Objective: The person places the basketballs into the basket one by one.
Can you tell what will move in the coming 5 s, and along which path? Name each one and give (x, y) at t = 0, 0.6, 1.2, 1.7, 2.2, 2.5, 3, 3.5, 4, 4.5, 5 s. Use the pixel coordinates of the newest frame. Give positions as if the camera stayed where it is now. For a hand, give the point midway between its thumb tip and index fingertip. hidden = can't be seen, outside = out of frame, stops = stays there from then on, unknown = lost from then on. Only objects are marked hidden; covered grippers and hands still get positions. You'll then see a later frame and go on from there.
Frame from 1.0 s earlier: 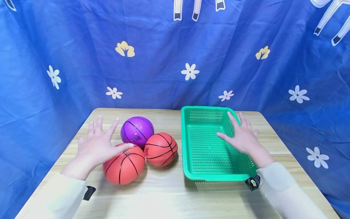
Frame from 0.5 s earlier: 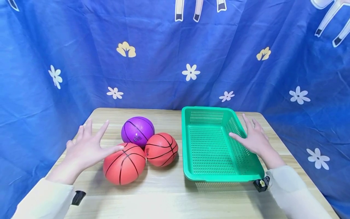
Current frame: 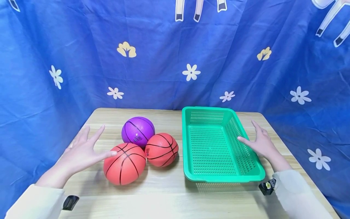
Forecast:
orange-red basketball: (125, 164) (125, 164) (125, 164) (125, 164) (124, 164) (125, 164) (120, 152) (127, 129) (156, 113) (182, 107) (202, 105)
left hand: (99, 138) (99, 149) (103, 159) (104, 160) (105, 160) (106, 161) (100, 149) (107, 125) (137, 107) (166, 101) (186, 99)
right hand: (239, 128) (241, 134) (239, 137) (239, 139) stops

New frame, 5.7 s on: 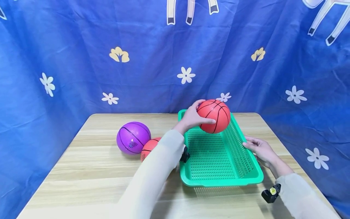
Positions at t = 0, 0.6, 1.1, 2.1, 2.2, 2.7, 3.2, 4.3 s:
orange-red basketball: (213, 116) (216, 126) (214, 132) (199, 132) stops
left hand: (201, 110) (204, 120) (204, 127) (202, 112) (202, 110) (198, 110) (176, 109) (123, 119)

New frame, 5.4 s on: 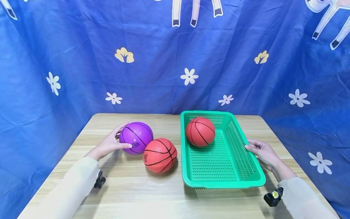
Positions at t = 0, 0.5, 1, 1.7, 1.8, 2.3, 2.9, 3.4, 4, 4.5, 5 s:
purple basketball: (136, 138) (133, 135) (130, 126) (154, 118) (161, 119) (191, 130) (209, 142) (218, 152) (222, 159) (224, 160) (227, 162)
left hand: (119, 134) (116, 131) (113, 120) (137, 109) (144, 111) (176, 121) (197, 132) (207, 142) (211, 149) (213, 152) (216, 153)

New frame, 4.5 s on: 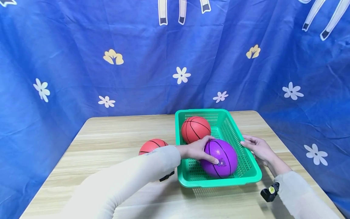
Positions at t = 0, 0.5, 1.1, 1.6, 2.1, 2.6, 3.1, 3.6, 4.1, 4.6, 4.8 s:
left hand: (207, 151) (210, 152) (205, 144) (194, 135) (176, 126) (155, 127) (140, 134) (135, 147) (137, 153) stops

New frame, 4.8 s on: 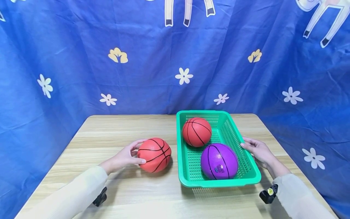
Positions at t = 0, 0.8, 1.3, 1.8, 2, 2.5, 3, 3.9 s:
orange-red basketball: (154, 155) (160, 136) (175, 133) (189, 136) (192, 136) (196, 135) (198, 134) (200, 136)
left hand: (137, 151) (141, 131) (158, 127) (173, 129) (177, 128) (182, 129) (183, 129) (182, 136)

